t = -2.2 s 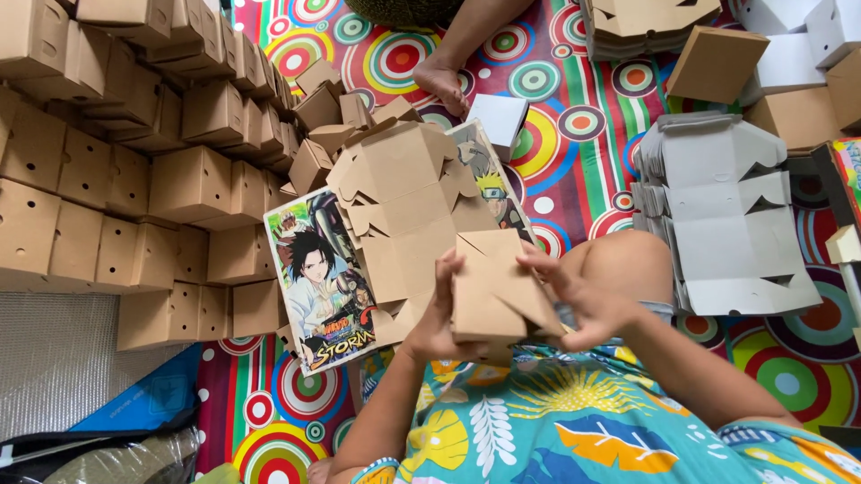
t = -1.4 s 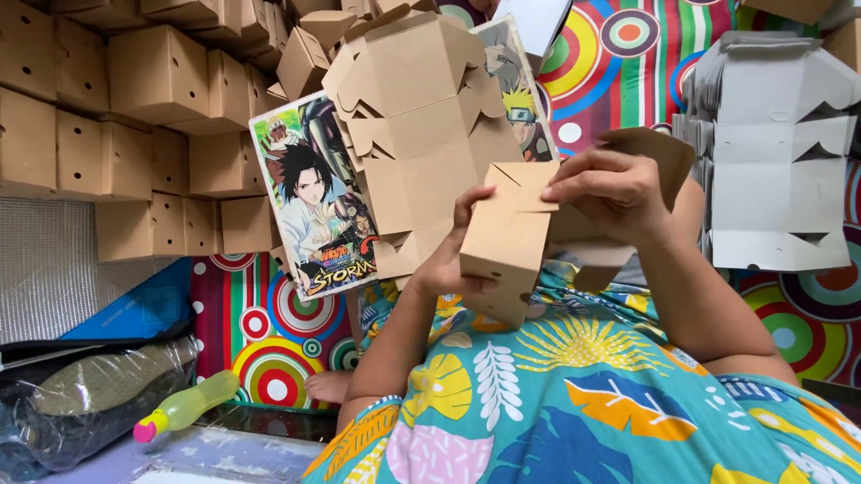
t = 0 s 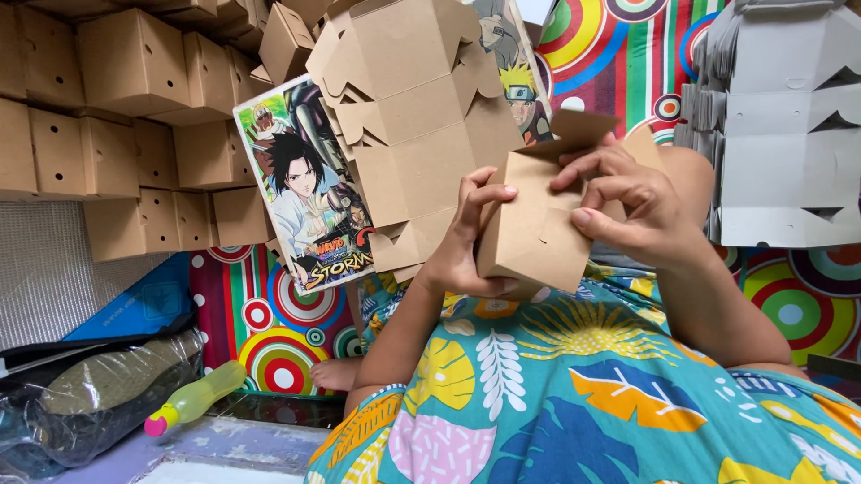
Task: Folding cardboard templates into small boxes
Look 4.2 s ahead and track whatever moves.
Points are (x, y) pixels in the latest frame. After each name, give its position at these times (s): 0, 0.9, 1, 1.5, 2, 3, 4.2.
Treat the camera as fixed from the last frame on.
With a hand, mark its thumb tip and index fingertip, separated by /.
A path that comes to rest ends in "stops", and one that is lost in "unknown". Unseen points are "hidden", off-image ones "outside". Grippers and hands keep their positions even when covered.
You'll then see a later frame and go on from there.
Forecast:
brown cardboard box: (541, 222) (514, 173) (515, 169) (498, 176) (502, 177) (489, 174) (424, 132)
left hand: (520, 295)/(513, 194) (452, 173)/(466, 155) (453, 165)/(473, 155) (513, 232)/(426, 143) (513, 225)/(443, 148) (495, 225)/(430, 150) (421, 243)/(422, 243)
right hand: (569, 214)/(589, 230) (534, 213)/(540, 213) (539, 203)/(543, 203) (551, 179)/(554, 170) (541, 192)/(558, 177) (540, 222)/(543, 213) (495, 182)/(474, 130)

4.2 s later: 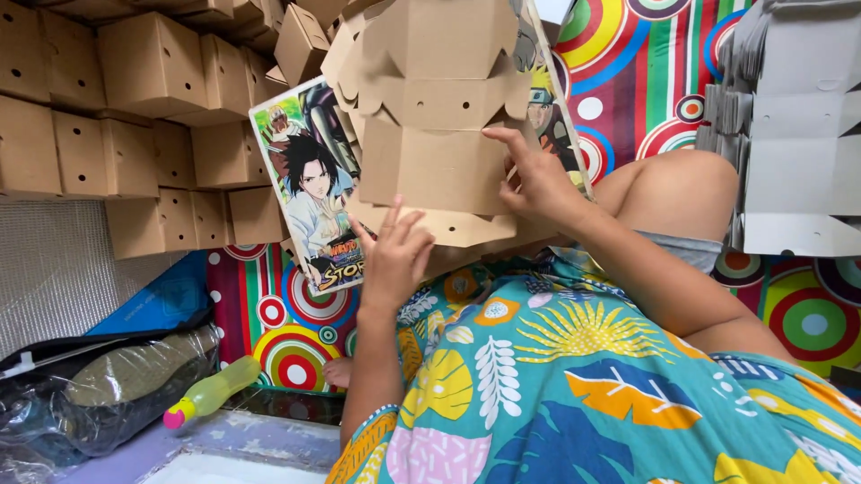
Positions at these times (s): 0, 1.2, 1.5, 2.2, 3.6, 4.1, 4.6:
brown cardboard box: (437, 134) (457, 100) (454, 107) (431, 123) stops
brown cardboard box: hidden outside (758, 11) (536, 196) (539, 222) (572, 209) (578, 184)
left hand: (433, 245)/(434, 245) (534, 198)/(502, 139) (533, 198)/(498, 142) (523, 273)/(460, 153) (504, 246)/(514, 234) (521, 283)/(490, 233) (523, 240)/(522, 222)
right hand: (508, 185)/(488, 132) outside unknown

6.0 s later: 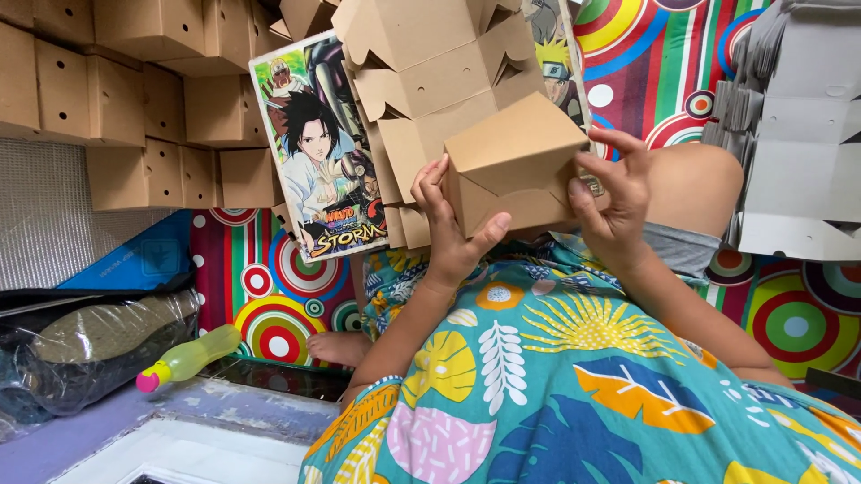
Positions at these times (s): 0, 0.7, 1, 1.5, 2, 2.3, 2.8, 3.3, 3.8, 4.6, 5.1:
brown cardboard box: (514, 168) (536, 156) (515, 172) (517, 171) (523, 180) (528, 171) (533, 172) (495, 175) (509, 197) (462, 184) (424, 153)
left hand: (512, 221)/(449, 159) (514, 231)/(434, 170) (493, 223)/(422, 162) (505, 221)/(410, 164) (514, 211)/(432, 151) (527, 223)/(441, 153) (510, 226)/(447, 152) (441, 210)/(434, 175) (448, 227)/(465, 189) (395, 232)/(395, 210) (384, 177)/(452, 130)
right hand: (572, 179)/(573, 159) (615, 135)/(607, 117) (538, 202)/(548, 190) (545, 198)/(561, 190) (514, 209)/(543, 187) (535, 200)/(555, 178) (550, 194)/(561, 170) (532, 187)/(544, 175) (535, 175)/(540, 161) (533, 185)/(534, 204) (553, 211)/(570, 232)

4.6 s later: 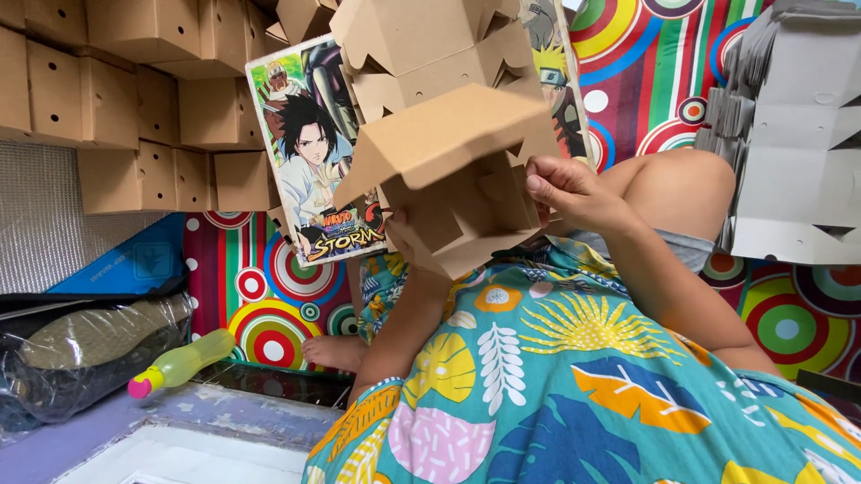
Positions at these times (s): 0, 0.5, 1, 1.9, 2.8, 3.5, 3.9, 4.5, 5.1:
brown cardboard box: (457, 181) (419, 148) (461, 94) stops
brown cardboard box: (243, 181) (243, 181) (243, 181) (243, 181) (243, 181) (264, 181) (256, 205) (457, 223) (503, 275)
left hand: (390, 231)/(390, 209) (380, 171)/(447, 124) (432, 183)/(391, 143) (325, 206)/(292, 216) unknown
right hand: (528, 180)/(529, 199) (548, 204)/(565, 225) (564, 179)/(592, 136) (467, 199)/(452, 162) (463, 191)/(449, 158) (461, 191)/(449, 161) (439, 242)/(432, 138) (508, 286)/(510, 193) (535, 258)/(518, 230)

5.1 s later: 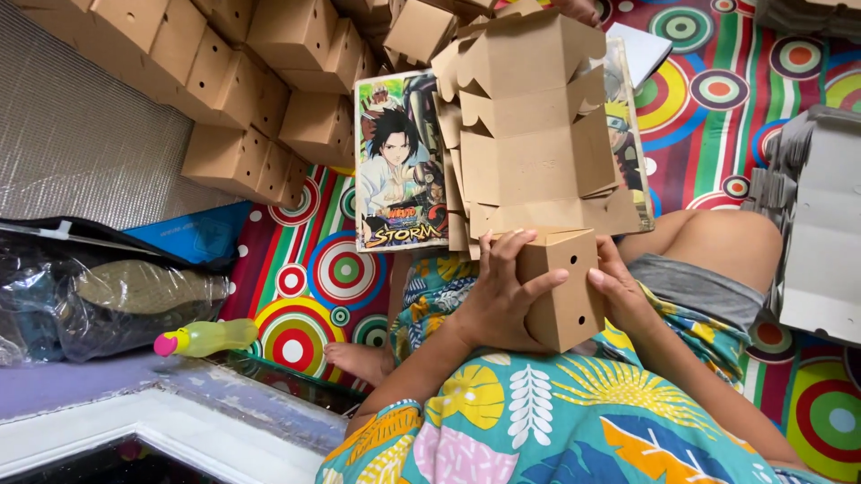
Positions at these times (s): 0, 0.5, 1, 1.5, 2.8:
brown cardboard box: (558, 286) (558, 298) (561, 304) (522, 235) (529, 255)
left hand: (557, 346)/(566, 275) (560, 361)/(563, 289) (557, 363)/(563, 287) (495, 287)/(452, 220) (526, 297)/(490, 225)
right hand: (593, 271)/(578, 246) (581, 292)/(564, 222) (597, 256)/(584, 232) (575, 272)/(569, 261) (563, 304)/(577, 277)

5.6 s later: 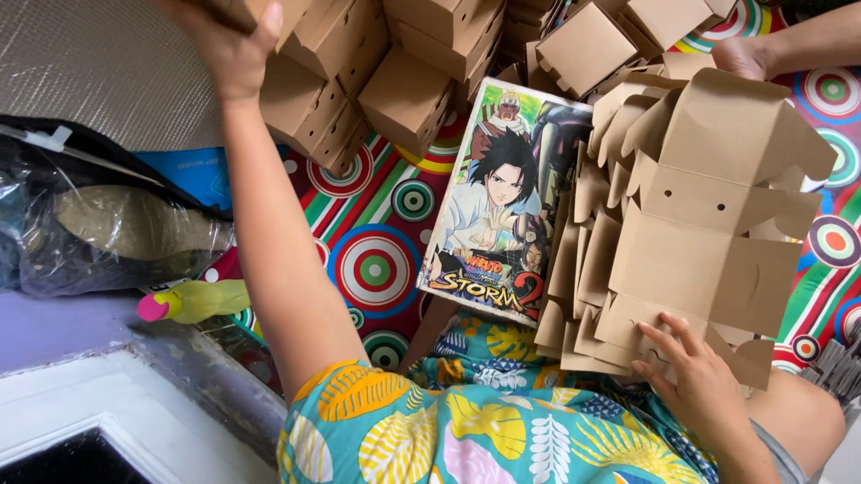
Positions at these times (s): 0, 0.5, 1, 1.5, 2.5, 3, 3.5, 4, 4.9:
brown cardboard box: (235, 11) (259, 176) (394, 321) (633, 442) (660, 414) (653, 420) (668, 454) (659, 444) (640, 361)
brown cardboard box: hidden (316, 236) (382, 175) stops
brown cardboard box: hidden (295, 282) (395, 232) stops
left hand: (278, 3)/outside (333, 291)/(233, 277) (396, 374)/(316, 292) (587, 483)/(624, 356) outside/(633, 385) outside/(616, 388) outside/(672, 478) outside/(658, 458) (567, 361)/(581, 336)
right hand: (640, 367)/(643, 328) (625, 372)/(632, 323) (636, 413)/(635, 369) outside/(645, 387) (700, 451)/(698, 424) (736, 419)/(745, 425) (730, 437)/(739, 447) (715, 445)/(694, 426) (653, 436)/(659, 443)

